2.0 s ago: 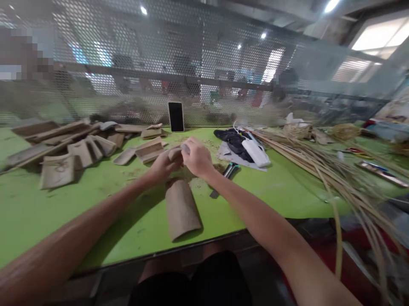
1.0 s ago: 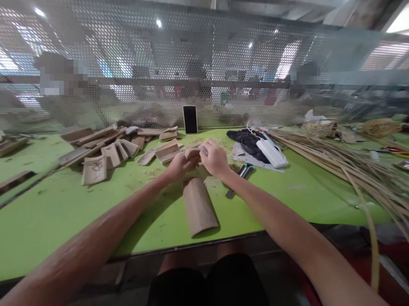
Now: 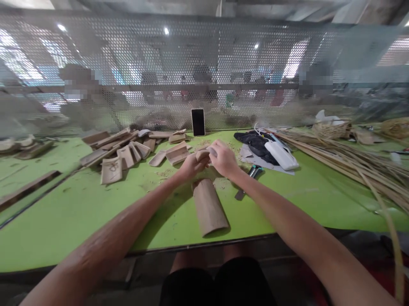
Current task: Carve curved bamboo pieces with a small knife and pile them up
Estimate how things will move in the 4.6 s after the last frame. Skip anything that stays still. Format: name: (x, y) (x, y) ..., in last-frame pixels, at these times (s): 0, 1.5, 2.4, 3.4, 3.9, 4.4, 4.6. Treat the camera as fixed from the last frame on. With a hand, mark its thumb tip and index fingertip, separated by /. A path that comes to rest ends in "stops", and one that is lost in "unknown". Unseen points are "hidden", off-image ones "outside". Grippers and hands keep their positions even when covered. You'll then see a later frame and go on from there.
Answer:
left hand: (208, 160)/(207, 164) (207, 160)/(206, 162) (209, 158)/(209, 164) (205, 161)/(201, 163) (208, 159)/(207, 163) (210, 159)/(212, 157) (210, 160)/(211, 161)

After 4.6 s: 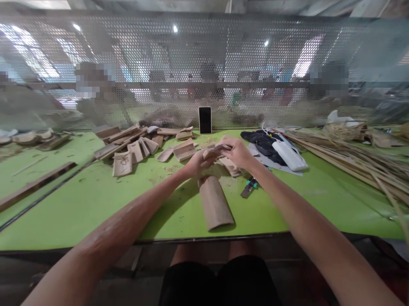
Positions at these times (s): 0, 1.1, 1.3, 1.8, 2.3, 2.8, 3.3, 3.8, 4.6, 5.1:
small curved bamboo piece: (210, 153) (210, 152) (209, 155) (204, 152) (204, 152) (203, 153) (207, 153) (207, 152) (200, 154) (204, 153)
small grey sandpaper piece: (223, 147) (221, 146) (217, 151) (211, 151) (214, 148) (208, 151) (217, 149) (216, 147) (208, 151) (219, 151)
left hand: (217, 158)/(218, 159) (218, 159)/(217, 159) (218, 160)/(217, 159) (213, 158)/(209, 158) (213, 158)/(209, 158) (212, 159)/(206, 158) (213, 158)/(210, 158) (211, 158)/(209, 159) (212, 157)/(210, 160) (213, 157)/(212, 156)
right hand: (217, 151)/(215, 152) (215, 154)/(217, 152) (214, 154)/(215, 153) (211, 150)/(204, 144) (210, 149)/(204, 146) (209, 149)/(204, 149) (213, 151)/(213, 154) (212, 150)/(210, 153) (210, 150)/(208, 154) (220, 151)/(218, 153)

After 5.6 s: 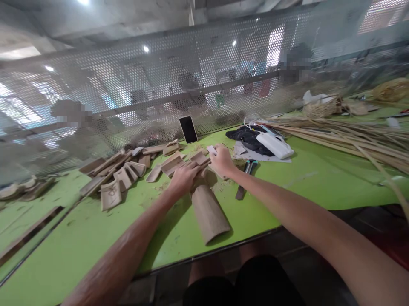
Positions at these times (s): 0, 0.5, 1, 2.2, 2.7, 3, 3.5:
small curved bamboo piece: (197, 169) (195, 173) (185, 160) (184, 167) (183, 172) stops
left hand: (199, 171)/(203, 168) (197, 173)/(201, 171) (191, 160)/(189, 155) (187, 161)/(189, 160) (185, 158)/(187, 159) (185, 157)/(187, 158) (182, 159)/(186, 155)
right hand: (213, 153)/(214, 156) (212, 154)/(213, 157) (208, 155)/(208, 156) stops

